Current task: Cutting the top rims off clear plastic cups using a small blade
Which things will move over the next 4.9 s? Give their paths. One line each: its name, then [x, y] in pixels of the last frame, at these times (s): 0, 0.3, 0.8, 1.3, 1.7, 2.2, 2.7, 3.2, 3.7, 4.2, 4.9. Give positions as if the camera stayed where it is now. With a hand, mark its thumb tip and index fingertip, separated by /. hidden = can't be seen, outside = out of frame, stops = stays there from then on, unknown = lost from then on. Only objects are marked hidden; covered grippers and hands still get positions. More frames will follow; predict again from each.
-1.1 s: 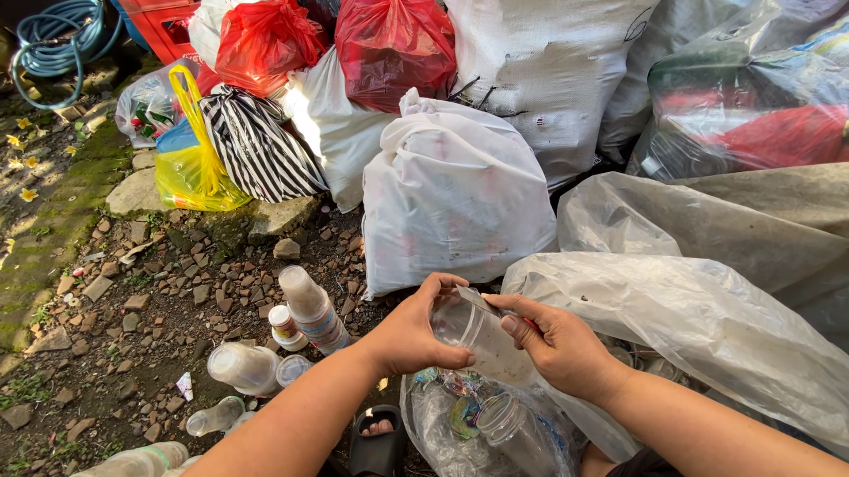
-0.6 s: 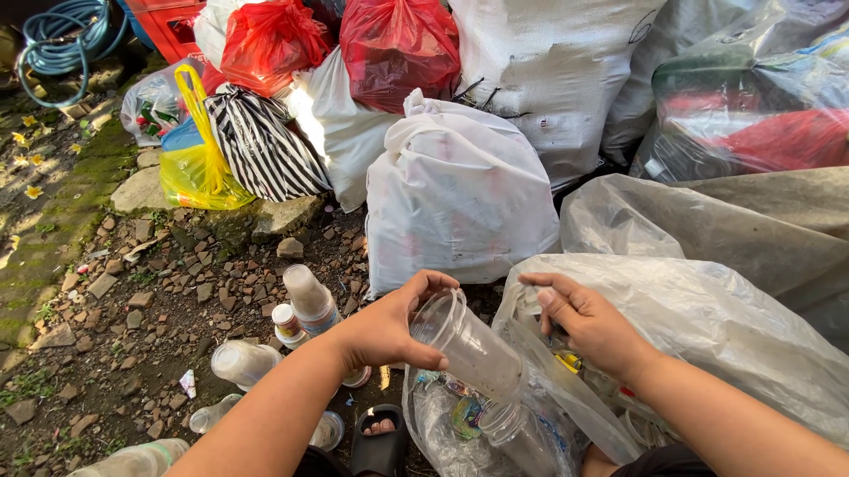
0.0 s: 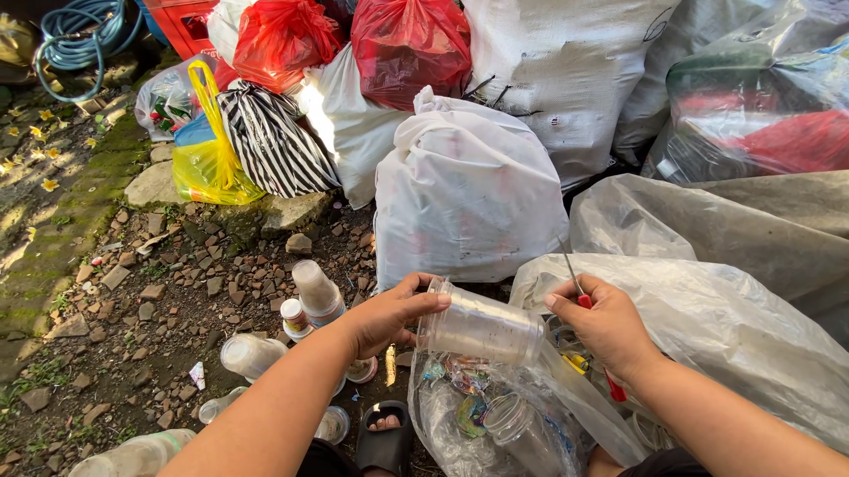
clear plastic cup: [480, 327] [475, 306] [486, 303] [466, 232] [479, 221] [457, 230] [468, 252] [456, 265] [448, 267] [453, 272] [434, 273]
red-handled utility knife: [593, 322] [591, 317] [578, 314] [539, 307] [554, 296] [562, 295] [555, 304] [547, 306] [542, 308] [542, 311] [533, 324]
left hand: [448, 295]/[444, 286] [438, 275]/[441, 289] [443, 269]/[447, 278] [412, 230]/[456, 266] [446, 241]/[455, 245] [474, 284]/[454, 248] [495, 318]/[452, 251] [497, 327]/[478, 265] [489, 322]/[476, 267] [489, 325]/[467, 263] [477, 313]/[430, 241]
right hand: [543, 297]/[547, 298] [545, 289]/[553, 288] [528, 298]/[533, 269] [494, 284]/[498, 274] [507, 275]/[512, 256] [523, 266]/[519, 257] [509, 292]/[511, 277] [510, 297]/[516, 276] [512, 287]/[507, 283] [508, 292]/[506, 287] [526, 286]/[494, 263]

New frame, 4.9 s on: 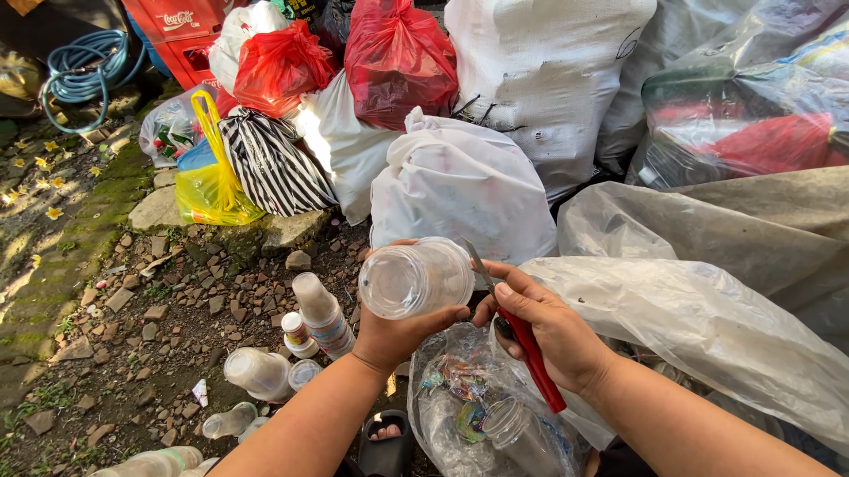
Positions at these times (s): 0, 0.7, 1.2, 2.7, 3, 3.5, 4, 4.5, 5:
clear plastic cup: [418, 277] [427, 281] [426, 279] [416, 266] [415, 267] [415, 261] [422, 261] [435, 274] [431, 274]
red-handled utility knife: [515, 322] [515, 323] [516, 320] [531, 308] [529, 309] [528, 308] [538, 316] [518, 325] [517, 322]
left hand: [461, 314]/[413, 247] [478, 311]/[449, 287] [481, 314]/[453, 276] [449, 293]/[435, 265] [461, 300]/[425, 258] [460, 295]/[415, 260] [476, 304]/[417, 256] [490, 311]/[419, 254] [485, 314]/[412, 256]
right hand: [506, 285]/[476, 265] [500, 283]/[479, 262] [502, 281]/[482, 260] [512, 290]/[483, 272] [508, 293]/[480, 273] [505, 287]/[481, 266] [522, 277]/[500, 254] [502, 285]/[483, 264] [501, 284]/[483, 265]

